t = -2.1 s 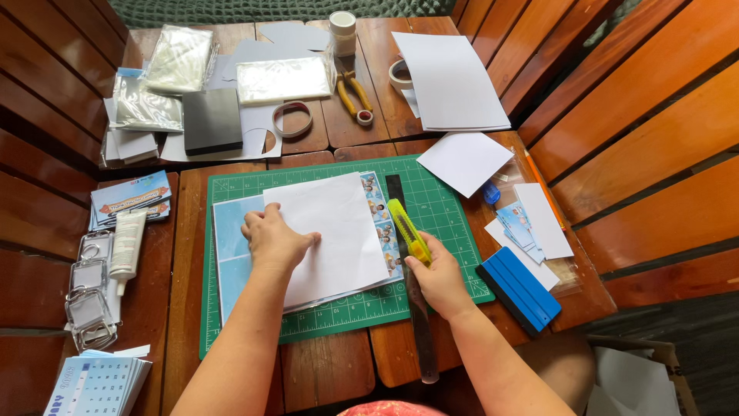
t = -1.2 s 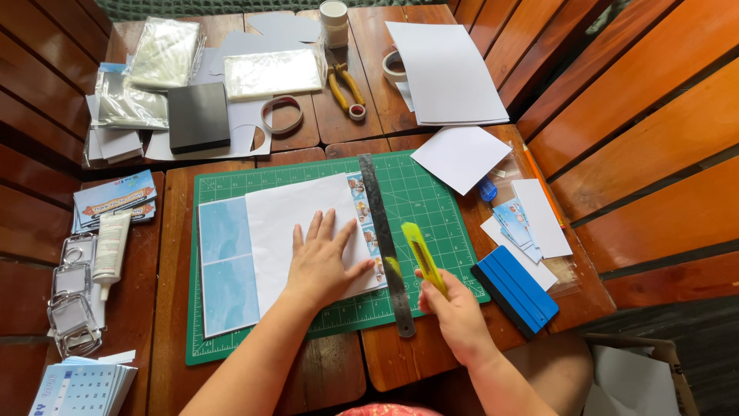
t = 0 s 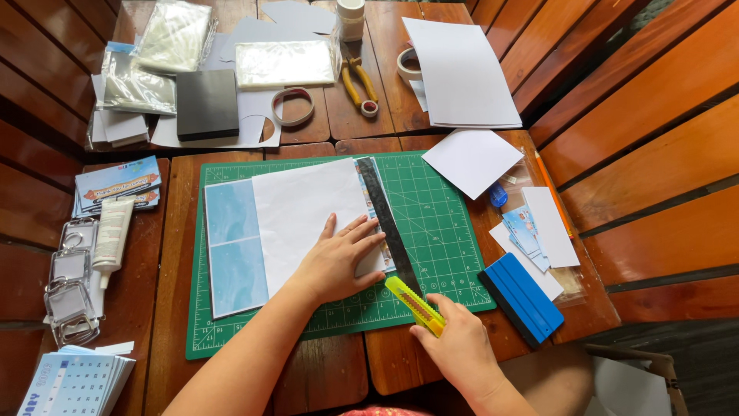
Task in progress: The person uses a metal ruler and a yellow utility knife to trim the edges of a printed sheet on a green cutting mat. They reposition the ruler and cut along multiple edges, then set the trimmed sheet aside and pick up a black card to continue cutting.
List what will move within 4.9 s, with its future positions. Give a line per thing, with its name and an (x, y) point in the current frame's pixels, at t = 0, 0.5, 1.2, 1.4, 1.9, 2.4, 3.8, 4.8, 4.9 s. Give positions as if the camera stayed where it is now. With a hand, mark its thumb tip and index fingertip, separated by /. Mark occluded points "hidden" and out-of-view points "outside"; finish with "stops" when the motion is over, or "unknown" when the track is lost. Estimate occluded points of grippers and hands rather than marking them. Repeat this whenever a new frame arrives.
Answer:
yellow utility knife: (416, 305) (407, 305) (410, 313) (409, 316) (404, 310) (411, 315) (405, 318) stops
left hand: (384, 276)/(384, 235) (393, 236)/(384, 204) (366, 187)/(363, 165) (365, 190)/(360, 168) (390, 218)/(376, 173) (388, 233)/(375, 176) stops
right hand: (413, 329)/(428, 297) (409, 329)/(416, 299) (413, 334)/(420, 305) (415, 336)/(420, 305) (406, 328)/(417, 297) (411, 334)/(416, 304) stops

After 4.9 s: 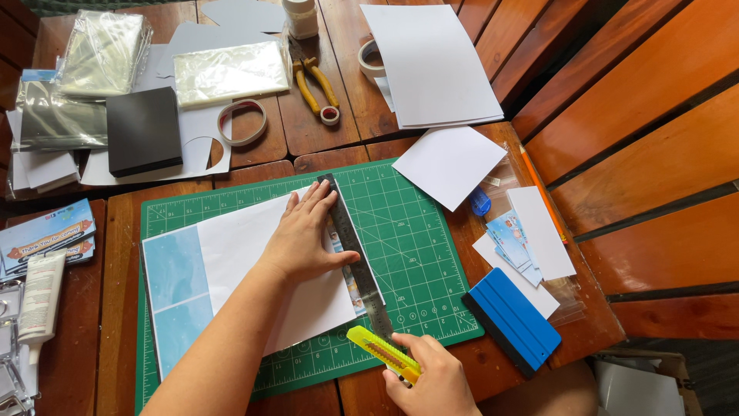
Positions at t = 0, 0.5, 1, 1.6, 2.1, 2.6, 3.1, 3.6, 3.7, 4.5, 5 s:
yellow utility knife: (383, 352) (386, 354) (386, 351) (385, 350) (384, 350) (383, 350) (383, 350) (383, 350) (383, 350) (431, 314) (436, 290)
left hand: (357, 260)/(337, 192) (361, 272)/(335, 190) (362, 277)/(333, 192) (363, 276)/(334, 191) (363, 275)/(334, 191) (362, 275)/(333, 191) (366, 276)/(334, 202) (363, 294)/(333, 195) stops
right hand: (386, 372)/(394, 335) (387, 373)/(395, 337) (388, 372)/(395, 338) (388, 371)/(395, 338) (387, 372)/(395, 339) (387, 372)/(395, 338) (386, 372)/(395, 339) (388, 372)/(394, 340) (387, 373)/(394, 339) (418, 338)/(414, 315) (439, 309)/(424, 278)

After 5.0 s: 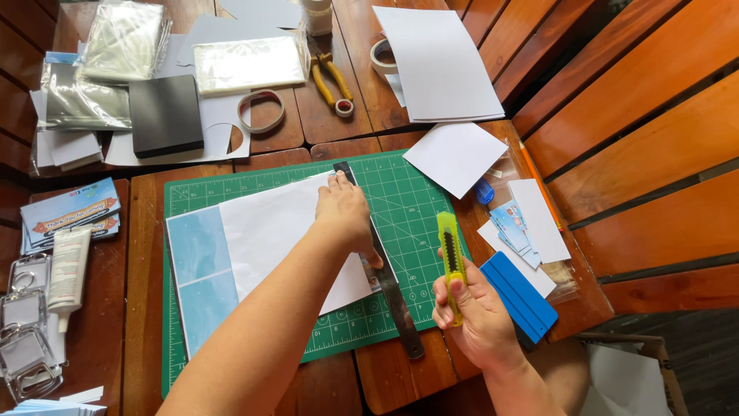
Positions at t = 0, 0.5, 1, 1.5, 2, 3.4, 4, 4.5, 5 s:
yellow utility knife: (451, 263) (471, 262) (422, 235) (363, 175) (360, 173) (362, 185) (371, 221) (384, 251) (398, 283)
right hand: (455, 279)/(439, 253) (482, 280)/(457, 261) (427, 244)/(419, 219) (369, 187)/(362, 166) (367, 183)/(361, 165) (369, 198)/(364, 180) (379, 230)/(374, 209) (398, 267)/(387, 241) (411, 306)/(405, 277)

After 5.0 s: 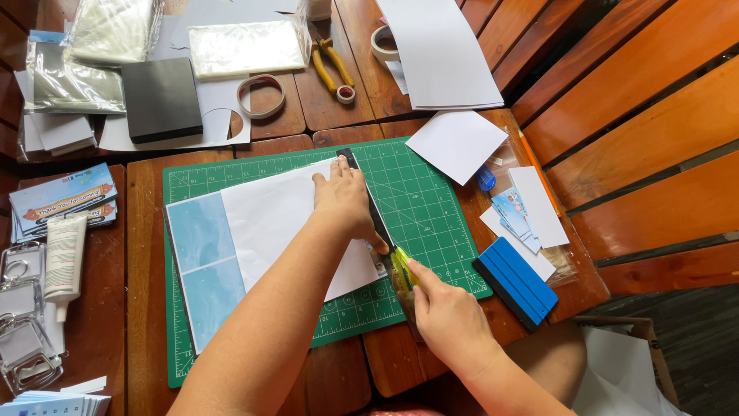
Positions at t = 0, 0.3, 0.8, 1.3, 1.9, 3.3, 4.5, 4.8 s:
yellow utility knife: (404, 269) (412, 286) (435, 294) (369, 155) (357, 161) (371, 201) (408, 282) (413, 290)
right hand: (418, 291)/(411, 263) (426, 312)/(418, 281) (445, 312)/(431, 284) (374, 169)/(370, 149) (365, 169)/(361, 158) (379, 205)/(374, 191) (422, 303)/(416, 277) (426, 313)/(420, 286)

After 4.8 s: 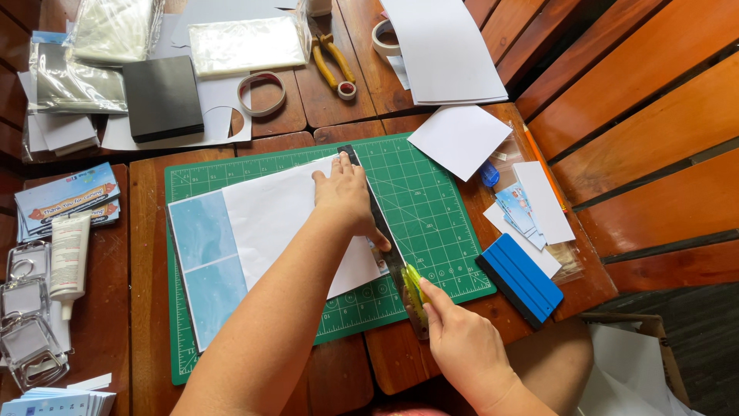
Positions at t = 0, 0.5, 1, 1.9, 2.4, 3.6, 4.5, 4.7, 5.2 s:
yellow utility knife: (416, 288) (439, 281) (371, 158) (359, 157) (358, 157) (402, 257) (441, 264) (407, 223) (365, 159)
left hand: (390, 255)/(354, 166) (390, 254)/(355, 168) (394, 252)/(355, 170) (382, 203)/(357, 166) (384, 248)/(355, 168) (389, 252)/(354, 166) (390, 252)/(355, 169) (394, 251)/(355, 170) (387, 249)/(355, 168)
right hand: (428, 310)/(423, 283) (453, 297)/(441, 272) (376, 172)/(373, 151) (366, 172)/(363, 154) (366, 167)/(362, 155) (414, 272)/(408, 248) (453, 287)/(445, 256) (417, 242)/(409, 212) (371, 171)/(367, 151)

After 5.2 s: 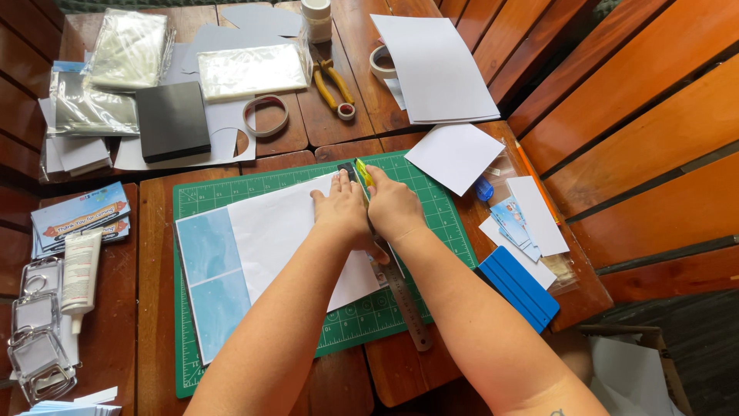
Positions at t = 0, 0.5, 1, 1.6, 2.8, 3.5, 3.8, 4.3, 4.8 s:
yellow utility knife: (365, 176) (357, 173) (365, 198) (408, 288) (396, 225) (476, 271) (687, 412) outside (681, 386)
thin paper strip: hidden hidden hidden hidden (384, 234) (441, 233) (664, 376) (638, 398) hidden
left hand: (388, 262)/(355, 185) (382, 225)/(359, 181) (377, 227)/(358, 184) (388, 265)/(354, 184) stops
right hand: (371, 187)/(368, 168) (365, 186)/(361, 170) (373, 200)/(368, 186) (422, 306)/(414, 279) (387, 247)/(392, 240) (472, 277)/(472, 271) (673, 414)/(689, 409) outside (662, 384)/(667, 385)

